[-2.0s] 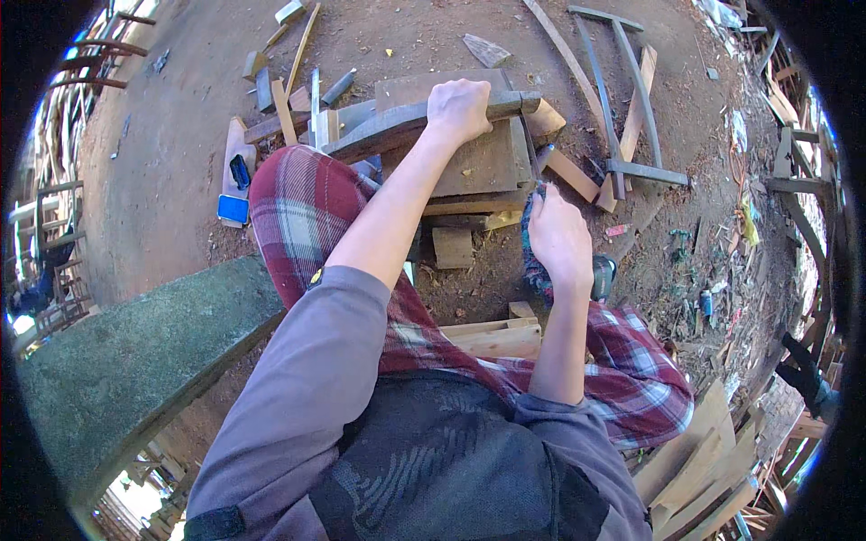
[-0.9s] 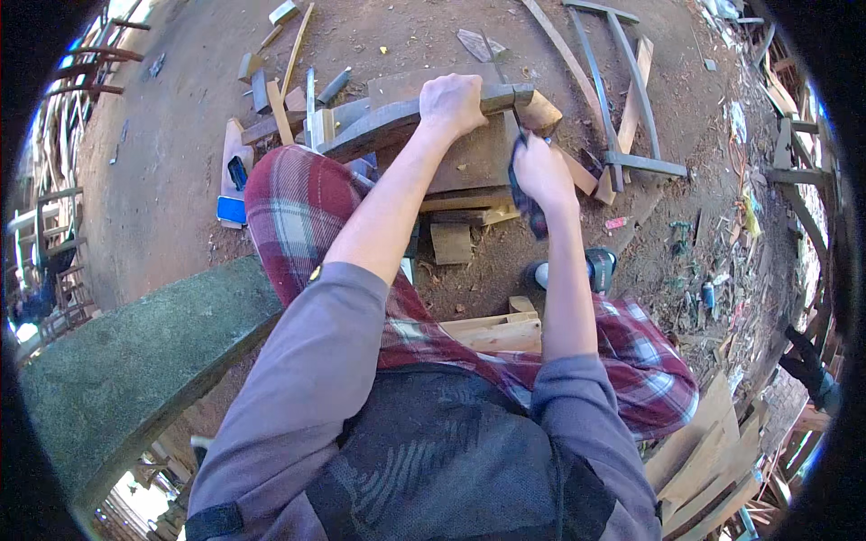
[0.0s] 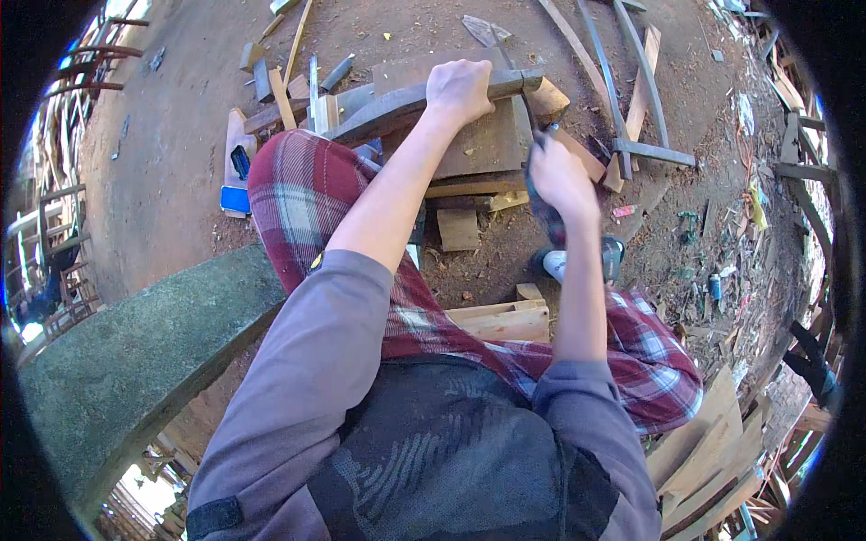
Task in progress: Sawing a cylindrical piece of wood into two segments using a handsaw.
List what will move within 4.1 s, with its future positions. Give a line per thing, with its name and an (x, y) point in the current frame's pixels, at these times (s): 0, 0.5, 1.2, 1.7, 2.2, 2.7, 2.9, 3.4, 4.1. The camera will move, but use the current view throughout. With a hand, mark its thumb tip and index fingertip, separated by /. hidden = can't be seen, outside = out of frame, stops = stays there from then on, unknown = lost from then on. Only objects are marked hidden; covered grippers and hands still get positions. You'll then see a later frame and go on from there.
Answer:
small handsaw with cloth-wrapped handle: (529, 115) (532, 136) (532, 137) (525, 108) (523, 92) (533, 118) (520, 85) (538, 142) (530, 117)
right hand: (535, 148)/(539, 151) (541, 165)/(544, 162) (536, 162)/(537, 161) (530, 143)/(533, 143) (526, 122)/(528, 123) (539, 148)/(538, 147) (523, 116)/(523, 118) (546, 180)/(547, 191) (536, 157)/(538, 161)

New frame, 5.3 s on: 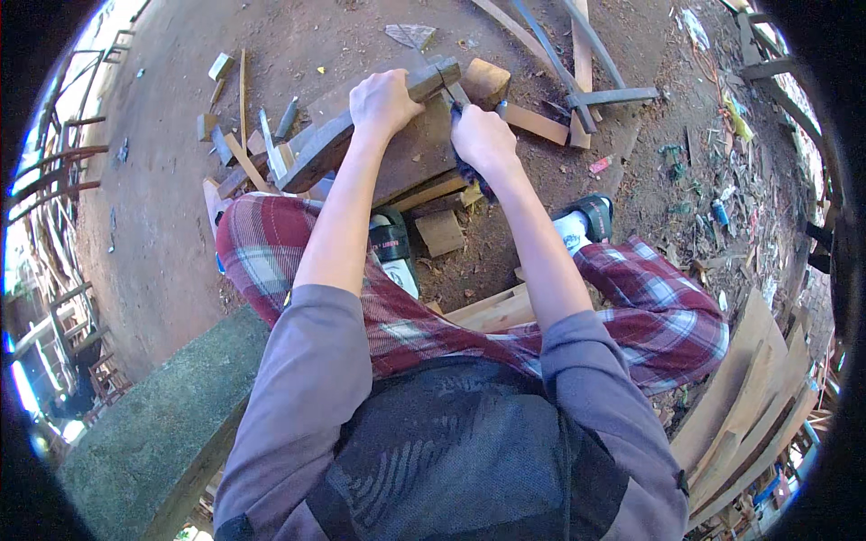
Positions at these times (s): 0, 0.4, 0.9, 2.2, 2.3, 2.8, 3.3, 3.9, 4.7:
curved weathered wood piece: (352, 119) (347, 121) (341, 119) (348, 113) (348, 112) (338, 122) (329, 119) (324, 127) (337, 126)
small handsaw with cloth-wrapped handle: (449, 92) (470, 121) (474, 126) (460, 109) (460, 108) (464, 131) (458, 124) (420, 98) (446, 128)
left hand: (420, 108)/(403, 78) (417, 108)/(400, 78) (414, 105)/(394, 82) (414, 104)/(393, 81) (416, 100)/(394, 79) (402, 106)/(387, 78) (402, 106)/(378, 79) (394, 112)/(382, 79) (404, 112)/(391, 94)
right hand: (464, 123)/(464, 125) (488, 154)/(488, 157) (498, 164)/(501, 167) (464, 130)/(469, 134) (470, 133)/(473, 138) (486, 161)/(490, 167) (475, 154)/(483, 162) (437, 117)/(440, 121) (456, 156)/(468, 159)

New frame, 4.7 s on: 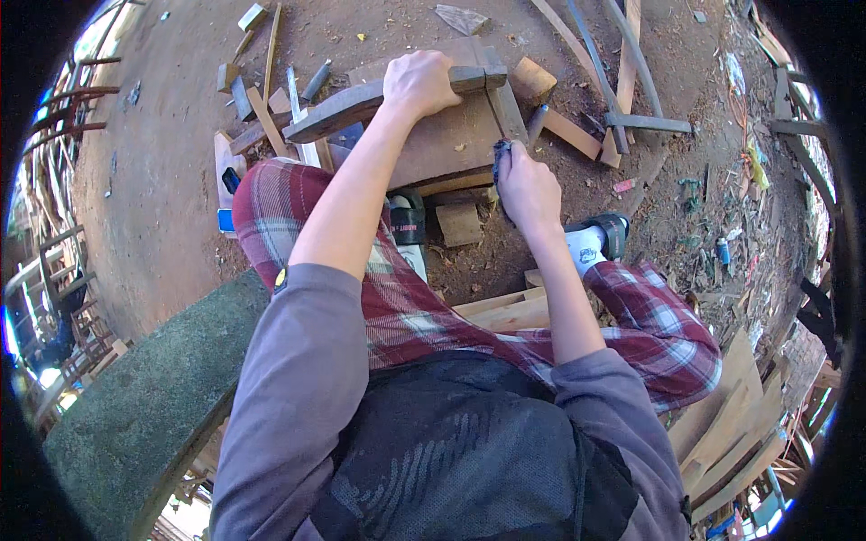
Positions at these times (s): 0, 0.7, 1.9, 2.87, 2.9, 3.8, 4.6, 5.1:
curved weathered wood piece: (382, 96) (385, 93) (373, 88) (373, 90) (375, 89) (469, 73) (459, 75) (454, 71)
small handsaw with cloth-wrapped handle: (497, 122) (508, 107) (516, 126) (487, 122) (491, 121) (590, 98) (580, 95) (587, 106)
left hand: (455, 96)/(445, 75) (460, 94)/(445, 65) (453, 80)/(426, 58) (462, 81)/(446, 62) (461, 79)/(445, 65) outside (520, 16)/(486, 1) (511, 62)/(499, 44)
right hand: (502, 152)/(511, 157) (508, 136)/(515, 141) (522, 156)/(524, 160) (489, 86)/(487, 87) (489, 80)/(486, 84) (590, 140)/(587, 133) (581, 140)/(583, 134) (582, 144)/(581, 142)

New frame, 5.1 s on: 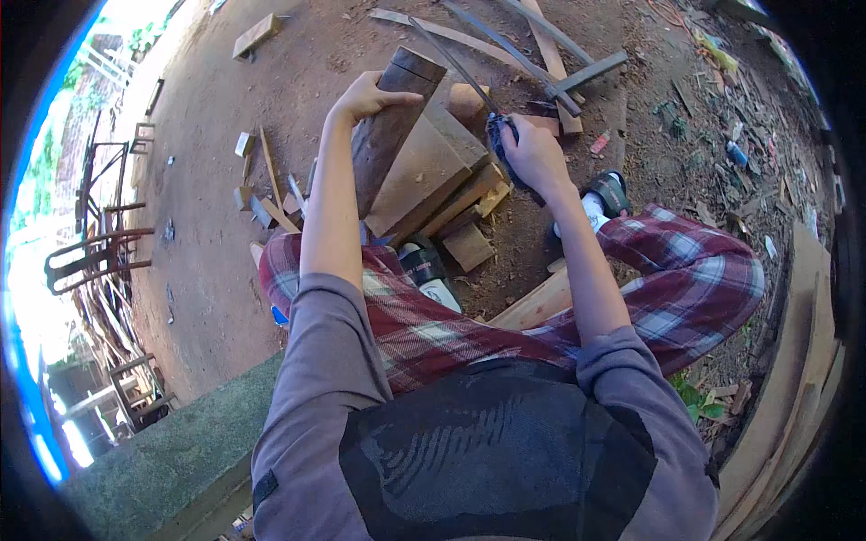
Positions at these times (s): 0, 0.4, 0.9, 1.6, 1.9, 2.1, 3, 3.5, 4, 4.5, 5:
small handsaw with cloth-wrapped handle: (483, 95) (512, 121) (524, 134) (519, 127) stops
wooden frame bow saw: (544, 22) (544, 22) (544, 22) (538, 8) (532, 3) outside outside outside outside (310, 42) (308, 64)
left hand: (417, 98)/(407, 89) (435, 112)/(405, 76) (409, 110)/(388, 87) (412, 109)/(395, 98) (408, 113)/(391, 98) (409, 116)/(392, 101) (406, 106)/(391, 99) (405, 104)/(391, 99) (405, 112)/(384, 97) (411, 102)/(385, 95) (414, 100)/(386, 94)
right hand: (503, 127)/(509, 126) (524, 143)/(526, 145) (519, 153)/(531, 154) (582, 76)/(595, 94) (570, 82)/(576, 87) (565, 73)/(575, 75) (546, 60)/(555, 58) (484, 97)/(506, 97) (482, 128)/(487, 116) (489, 128)/(500, 129) (491, 136)/(502, 141)

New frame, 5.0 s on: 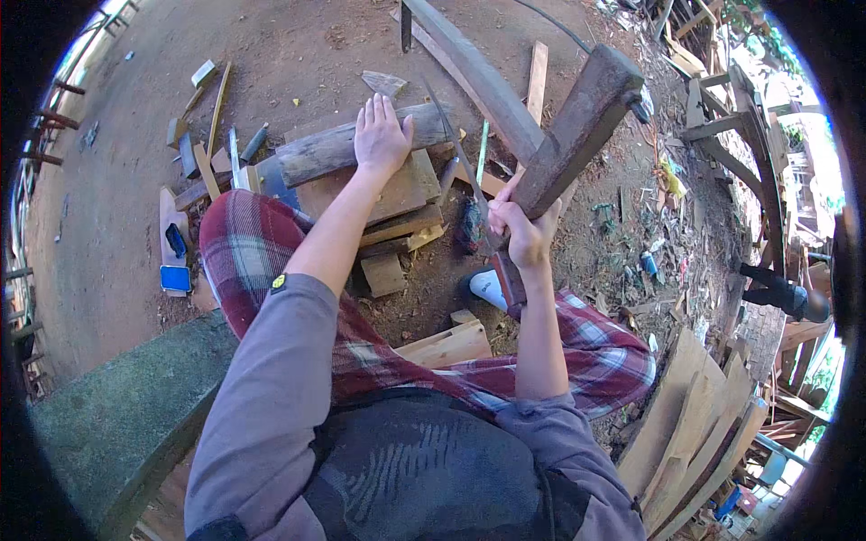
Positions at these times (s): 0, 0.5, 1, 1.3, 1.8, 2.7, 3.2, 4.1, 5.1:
wooden frame bow saw: (480, 74) (484, 107) (495, 104) (493, 101) (491, 94) (501, 80) (506, 107) (563, 156) (496, 116)
left hand: (407, 117)/(382, 98) (407, 117)/(393, 99) (413, 119)/(395, 108) (409, 116)/(391, 103) (392, 118)/(386, 110) (392, 114)/(357, 103) (396, 118)/(362, 105) (408, 124)/(401, 124) (382, 126)/(372, 127)
right hand: (493, 200)/(501, 209) (496, 256)/(505, 259) (504, 238)/(509, 236) (507, 238)/(507, 238) (509, 245)/(508, 257) (519, 188)/(515, 225) (519, 254)/(524, 285) (549, 268)/(542, 284) (516, 288)/(522, 295)

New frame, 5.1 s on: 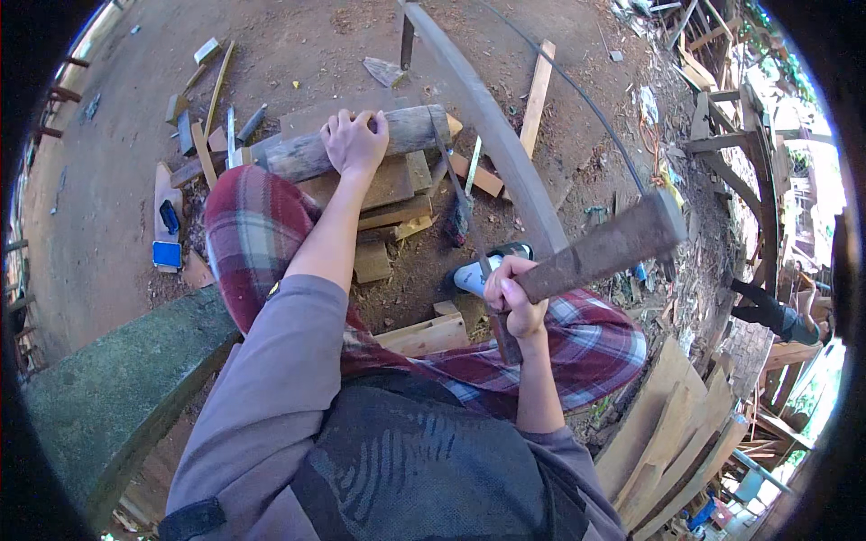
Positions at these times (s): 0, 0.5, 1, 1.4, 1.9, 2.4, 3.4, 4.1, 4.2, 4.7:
curved weathered wood piece: (349, 141) (352, 137) (348, 133) (361, 130) (362, 135) (361, 127) (367, 130) (352, 130) (350, 129) (341, 135)
wooden frame bow saw: (490, 115) (520, 128) (503, 114) (488, 104) (475, 90) (511, 88) (555, 42) (478, 57) (519, 69) (401, 24)
right hand: (496, 285)/(502, 293) (521, 264)/(516, 275) (500, 269)/(495, 275) (482, 252)/(495, 263) (483, 219)/(490, 238) (503, 208)/(514, 204) (524, 24)/(511, 48) (442, 127)/(450, 134) (458, 136)/(460, 143) (420, 96)/(432, 109)

